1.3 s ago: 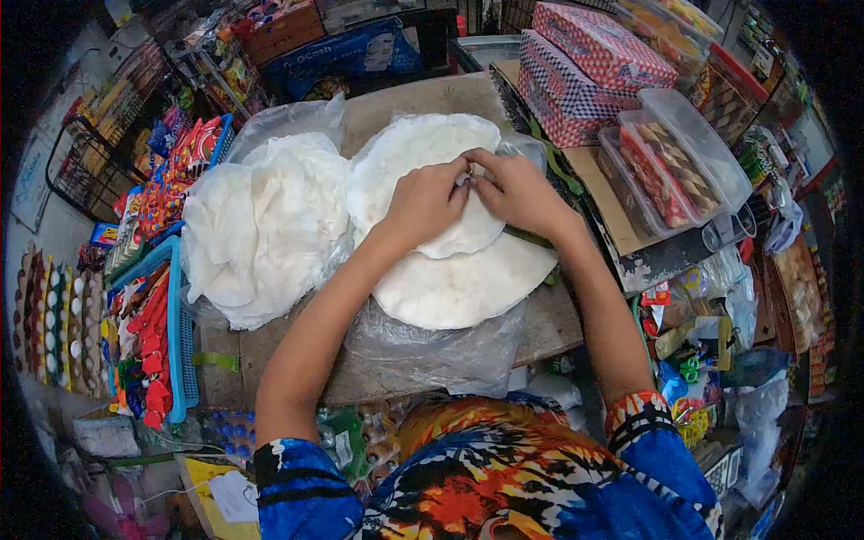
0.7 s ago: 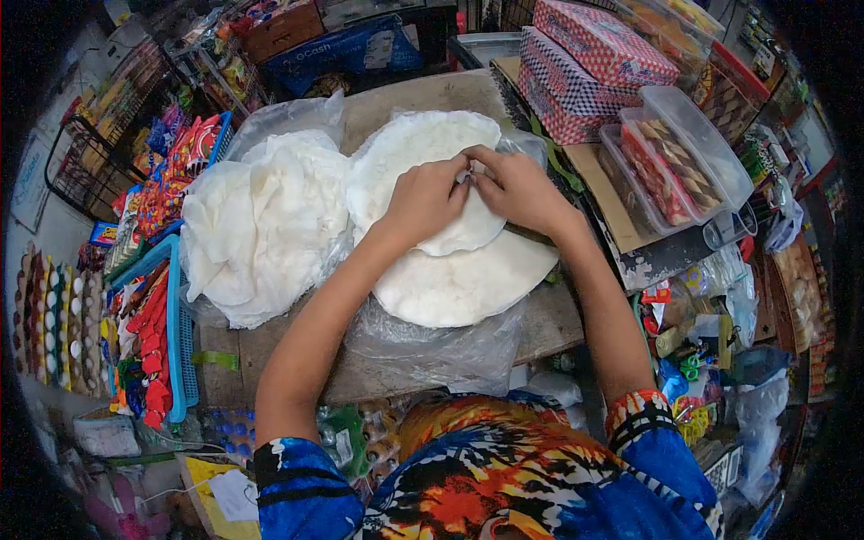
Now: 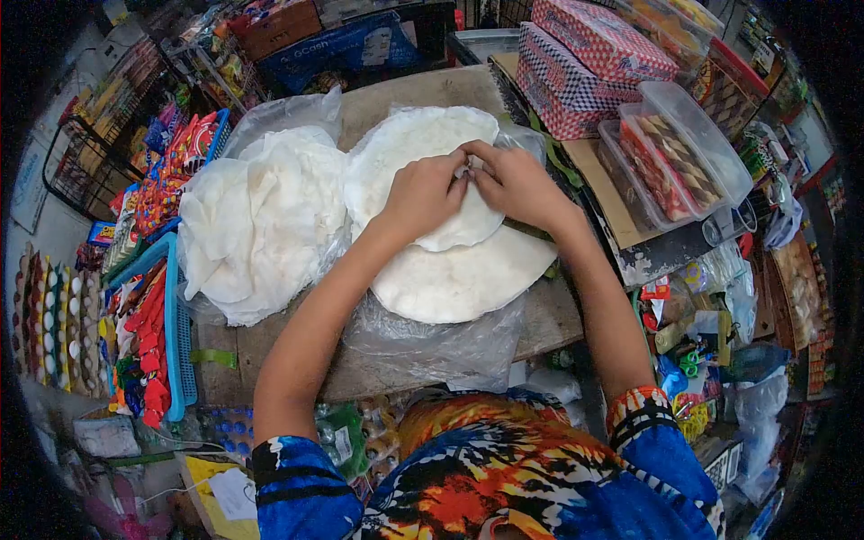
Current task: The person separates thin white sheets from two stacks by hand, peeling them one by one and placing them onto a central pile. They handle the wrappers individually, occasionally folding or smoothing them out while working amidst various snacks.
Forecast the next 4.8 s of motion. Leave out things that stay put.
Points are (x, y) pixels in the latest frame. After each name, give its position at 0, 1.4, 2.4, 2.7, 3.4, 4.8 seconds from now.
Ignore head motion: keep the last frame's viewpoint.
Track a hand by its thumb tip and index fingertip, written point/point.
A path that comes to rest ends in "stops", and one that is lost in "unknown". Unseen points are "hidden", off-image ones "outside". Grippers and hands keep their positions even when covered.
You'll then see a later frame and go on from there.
thin bunch of white round wrappers: (416, 159) (438, 149) (437, 133) (449, 174) (449, 169) (459, 166)
left hand: (464, 179)/(462, 167) (372, 125)/(372, 124) (347, 111)/(340, 113) (375, 116)/(382, 116) (374, 100)/(368, 101) (369, 171)/(368, 150)
right hand: (479, 173)/(469, 153) (501, 156)/(499, 134) (497, 139)/(497, 140) (487, 162)/(492, 153) (504, 123)/(501, 124) (516, 111)/(509, 117)

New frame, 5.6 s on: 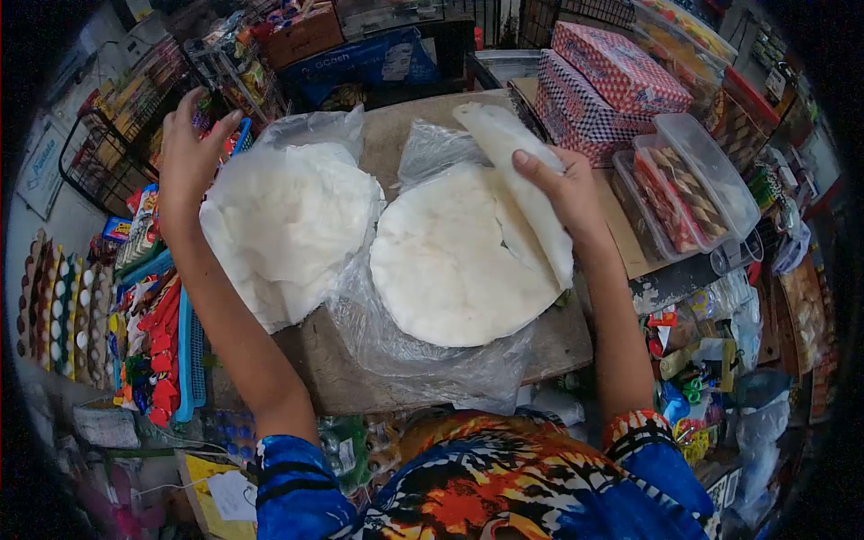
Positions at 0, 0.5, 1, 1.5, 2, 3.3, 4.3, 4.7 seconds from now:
thin bunch of white round wrappers: (524, 189) (491, 212) (453, 232) (456, 227) (461, 240) (445, 254) (399, 224) (411, 264)
left hand: (238, 118)/(203, 98) (489, 218)/(492, 178) (411, 184)/(405, 153) (370, 201)/(370, 172) (406, 218)/(405, 184) (409, 221)/(415, 194) (350, 196)/(361, 174) (387, 211)/(393, 187)
right hand: (518, 156)/(513, 161) (552, 173)/(518, 172) (532, 173)/(529, 155) (530, 157)/(524, 140) (418, 212)/(434, 227) (426, 201)/(453, 212) (448, 193)/(457, 206) (398, 232)/(431, 206)

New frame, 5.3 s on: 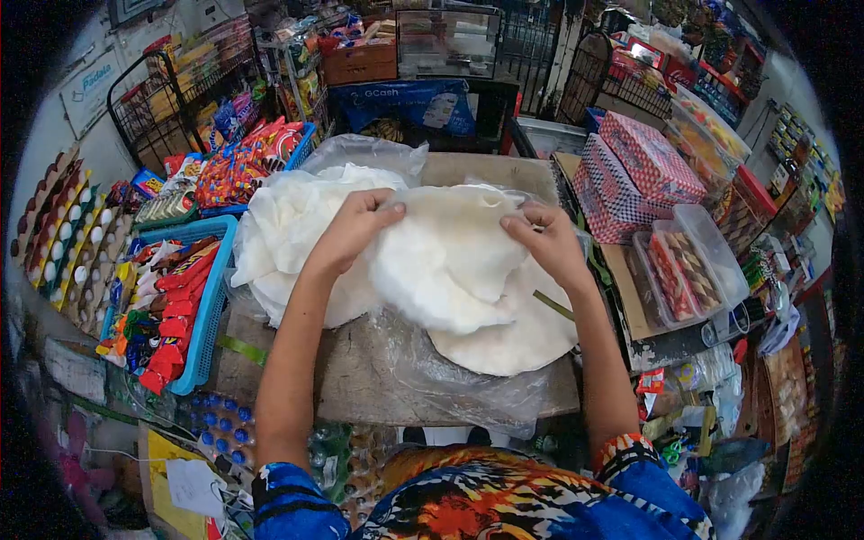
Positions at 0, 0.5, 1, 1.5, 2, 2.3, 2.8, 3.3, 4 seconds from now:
thin bunch of white round wrappers: (443, 254) (434, 286) (454, 291) (452, 259) (483, 243) (478, 246) (473, 248) (449, 217) (425, 226)
single thin white wrapper: hidden hidden hidden hidden hidden hidden hidden (531, 216) (505, 231)
left hand: (405, 215)/(412, 212) (418, 221)/(414, 209) (448, 225)/(446, 232) (421, 197)/(422, 205) (404, 187)/(404, 176) (465, 230)/(451, 181) (468, 236)/(463, 202) (394, 176)/(399, 169) (362, 166)/(364, 166)
right hand: (505, 225)/(516, 235) (475, 249)/(481, 255) (474, 240)/(482, 217) (499, 217)/(498, 228) (516, 220)/(505, 221) (496, 237)/(478, 234) (496, 213)/(492, 214) (560, 186)/(557, 179) (514, 211)/(514, 211)

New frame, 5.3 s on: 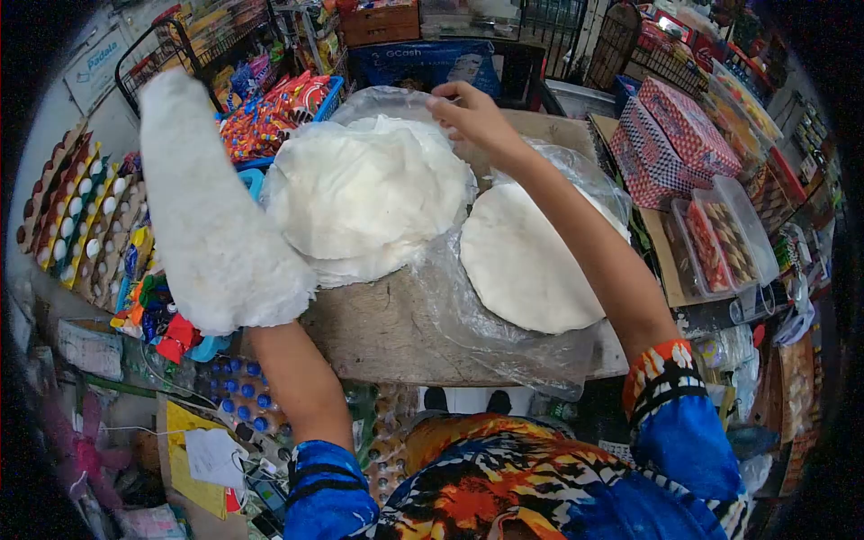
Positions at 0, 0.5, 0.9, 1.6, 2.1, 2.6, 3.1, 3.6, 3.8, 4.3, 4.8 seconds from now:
thin bunch of white round wrappers: (216, 223) (505, 192) (546, 216) (556, 215) (556, 216) (558, 215) (548, 215) (551, 216) (552, 216) (529, 182) (538, 237)
left hand: (254, 142)/(301, 127) (457, 101)/(484, 108) (478, 171)/(488, 174) (504, 190)/(501, 193) (501, 193)/(501, 198) (507, 195)/(502, 200) (496, 183)/(494, 189) (494, 200)/(483, 201) (495, 198)/(485, 197) (479, 187)/(480, 180) (510, 204)/(511, 185)
right hand: (422, 102)/(433, 91) (585, 159)/(553, 151) (564, 163)/(575, 148) (518, 209)/(511, 207) (516, 201)/(510, 205) (516, 199)/(508, 205) (546, 185)/(549, 196) (534, 188)/(541, 209) (534, 192)/(535, 210) (547, 190)/(552, 205) (528, 194)/(538, 196)

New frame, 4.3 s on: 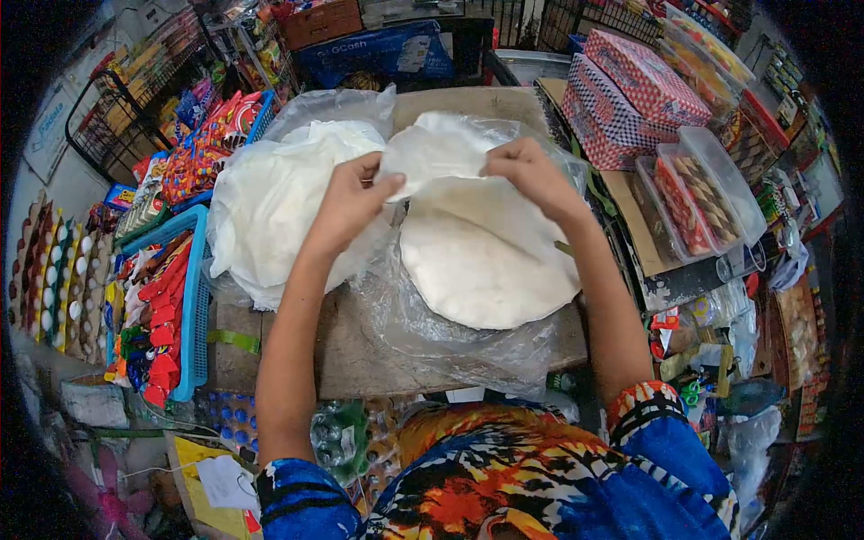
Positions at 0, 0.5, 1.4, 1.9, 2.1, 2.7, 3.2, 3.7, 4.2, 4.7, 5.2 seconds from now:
thin bunch of white round wrappers: (459, 169) (476, 228) (432, 162) (443, 221) (459, 204) (465, 207) (475, 214) (482, 210) (507, 197) (490, 234) (494, 239)
left hand: (404, 184)/(407, 175) (434, 200)/(439, 176) (352, 158)/(352, 162) (428, 190)/(442, 174) (429, 189)/(451, 164) (438, 213)/(429, 203) (424, 181)/(412, 196) (431, 180)/(421, 176) (459, 182)/(458, 174) (450, 213)/(448, 207) (442, 212)/(442, 203)
right hand: (481, 174)/(489, 189) (456, 184)/(474, 181) (507, 149)/(517, 159) (459, 195)/(466, 168) (465, 176)/(469, 160) (453, 209)/(453, 184) (509, 130)/(505, 125) (503, 145)/(496, 137) (539, 133)/(537, 116) (502, 183)/(488, 169) (460, 206)/(461, 184)

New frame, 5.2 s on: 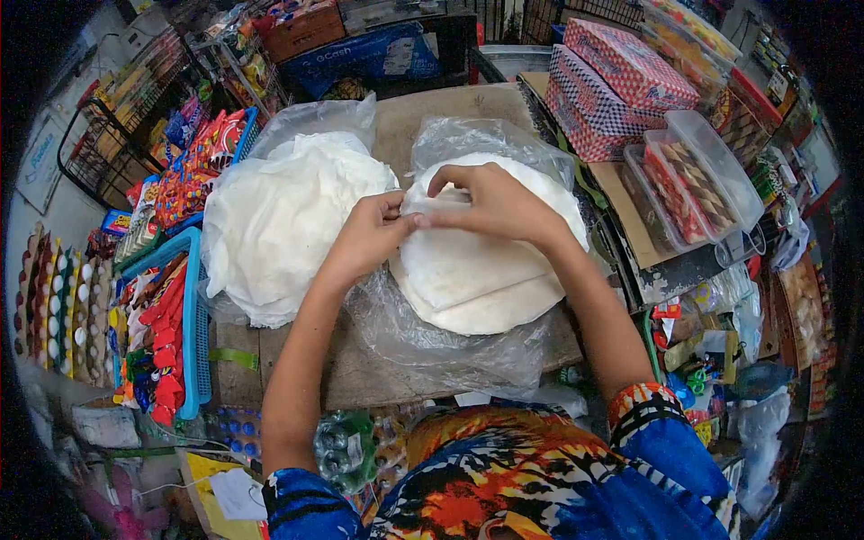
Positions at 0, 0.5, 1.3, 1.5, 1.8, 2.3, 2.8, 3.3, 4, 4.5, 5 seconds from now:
thin bunch of white round wrappers: (479, 243) (494, 219) (474, 215) (474, 217) (475, 222) (475, 224) (470, 224) (475, 226) stops
left hand: (424, 219)/(425, 210) (420, 219)/(421, 208) (421, 195)/(427, 198) (419, 194)/(429, 199) (422, 197)/(430, 199) (422, 201)/(428, 203) (426, 210)/(429, 206) stops
right hand: (441, 213)/(442, 189) (515, 122)/(517, 122) (476, 158)/(462, 150) (458, 194)/(451, 186) (449, 203)/(450, 188) (444, 208)/(449, 196) (446, 192)/(453, 179) (444, 206)/(450, 194) (447, 208)/(452, 196) (457, 194)/(462, 180) (448, 206)/(453, 193)

